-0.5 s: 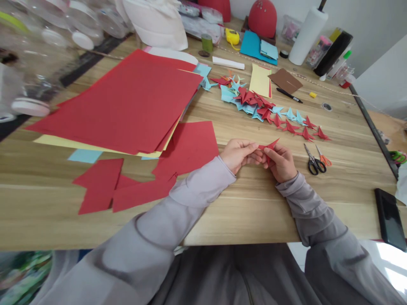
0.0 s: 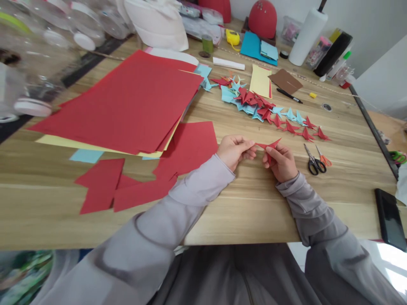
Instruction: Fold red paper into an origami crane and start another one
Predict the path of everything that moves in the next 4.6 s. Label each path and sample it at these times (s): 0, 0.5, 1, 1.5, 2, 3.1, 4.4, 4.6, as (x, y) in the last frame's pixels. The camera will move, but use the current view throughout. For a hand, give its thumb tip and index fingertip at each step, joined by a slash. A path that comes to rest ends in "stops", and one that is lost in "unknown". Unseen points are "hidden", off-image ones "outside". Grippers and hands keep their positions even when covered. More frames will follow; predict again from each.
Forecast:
red origami crane, partly folded: (269, 148) (269, 149) (258, 150) (257, 151) (258, 153) (262, 156) (257, 150) (258, 150)
left hand: (259, 142)/(254, 146) (267, 148)/(259, 150) (262, 147)/(258, 148) (265, 155)/(258, 157) (263, 160)/(261, 160) (266, 160)/(261, 161) (266, 154)/(258, 155) (264, 155)/(259, 155)
right hand: (266, 147)/(266, 153) (262, 150)/(261, 157) (263, 150)/(262, 157) (262, 152)/(262, 160) (259, 153)/(263, 164) (272, 143)/(267, 166) (265, 146)/(267, 165) (269, 144)/(270, 165)

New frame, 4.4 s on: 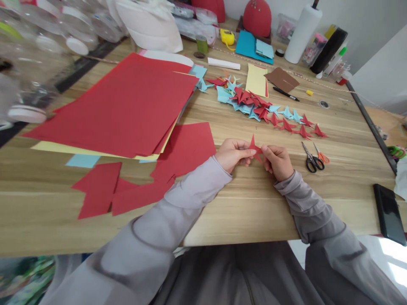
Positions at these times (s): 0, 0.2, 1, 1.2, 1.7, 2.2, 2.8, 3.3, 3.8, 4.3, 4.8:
left hand: (263, 153)/(255, 154) (261, 154)/(256, 154) (260, 157)/(259, 158) (263, 158)/(262, 156) (265, 160)/(260, 157) (263, 153)/(257, 149) (255, 151)/(260, 149) (261, 151)/(260, 149) (263, 149)/(259, 146) (261, 152)/(256, 148) (262, 153)/(257, 149)
right hand: (262, 145)/(265, 164) (265, 143)/(267, 164) (257, 148)/(261, 163) (258, 149)/(263, 165) (260, 150)/(263, 166) (258, 145)/(263, 163) (274, 141)/(259, 160) (274, 146)/(258, 161) (259, 149)/(260, 152) (258, 150)/(260, 150) (258, 153)/(261, 148)

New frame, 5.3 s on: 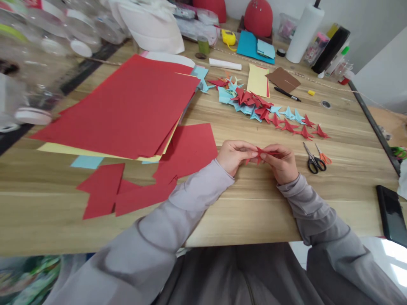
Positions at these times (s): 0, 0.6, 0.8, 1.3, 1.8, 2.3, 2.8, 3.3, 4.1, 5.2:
left hand: (263, 154)/(257, 150) (267, 159)/(261, 152) (264, 158)/(262, 152) (265, 156)/(260, 152) (263, 155)/(262, 153) (267, 162)/(261, 154) (268, 157)/(259, 155) (264, 151)/(259, 152) (264, 157)/(260, 157) (262, 155)/(258, 154)
right hand: (260, 156)/(263, 152) (263, 155)/(262, 154) (263, 156)/(261, 154) (263, 156)/(260, 154) (263, 157)/(262, 157) (262, 159)/(260, 158) (263, 158)/(260, 157) (261, 157)/(257, 159) (262, 157)/(260, 160) (268, 153)/(261, 155)

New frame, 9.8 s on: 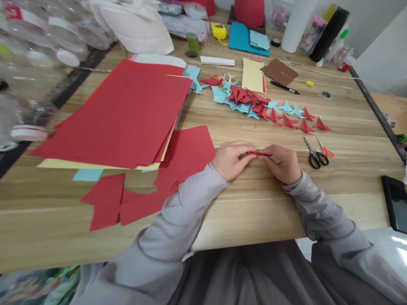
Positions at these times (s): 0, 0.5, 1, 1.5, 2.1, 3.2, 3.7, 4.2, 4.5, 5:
left hand: (257, 155)/(259, 154) (260, 157)/(260, 157) (260, 155)/(256, 154) (262, 159)/(257, 159) (260, 155)/(258, 155) (261, 162)/(263, 145) (266, 162)/(260, 140) (261, 159)/(261, 147) (264, 156)/(261, 155) (262, 151)/(257, 152)
right hand: (260, 156)/(256, 155) (263, 156)/(260, 160) (259, 159)/(257, 155) (259, 160)/(257, 163) (260, 158)/(259, 158) (262, 153)/(262, 156) (264, 150)/(264, 153) (260, 157)/(259, 158) (261, 157)/(260, 162) (257, 160)/(256, 156)

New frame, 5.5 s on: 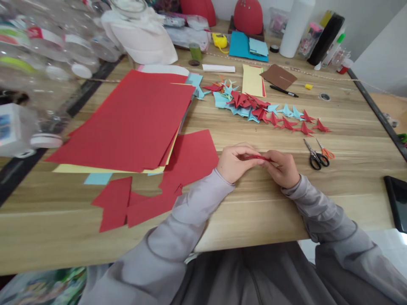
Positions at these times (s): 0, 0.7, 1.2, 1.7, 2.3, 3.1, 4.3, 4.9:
left hand: (267, 161)/(262, 157) (263, 151)/(261, 157) (262, 153)/(260, 155) (262, 152)/(255, 159) (262, 158)/(261, 155) (260, 157)/(262, 156) (257, 155)/(259, 158) (257, 154)/(257, 155)

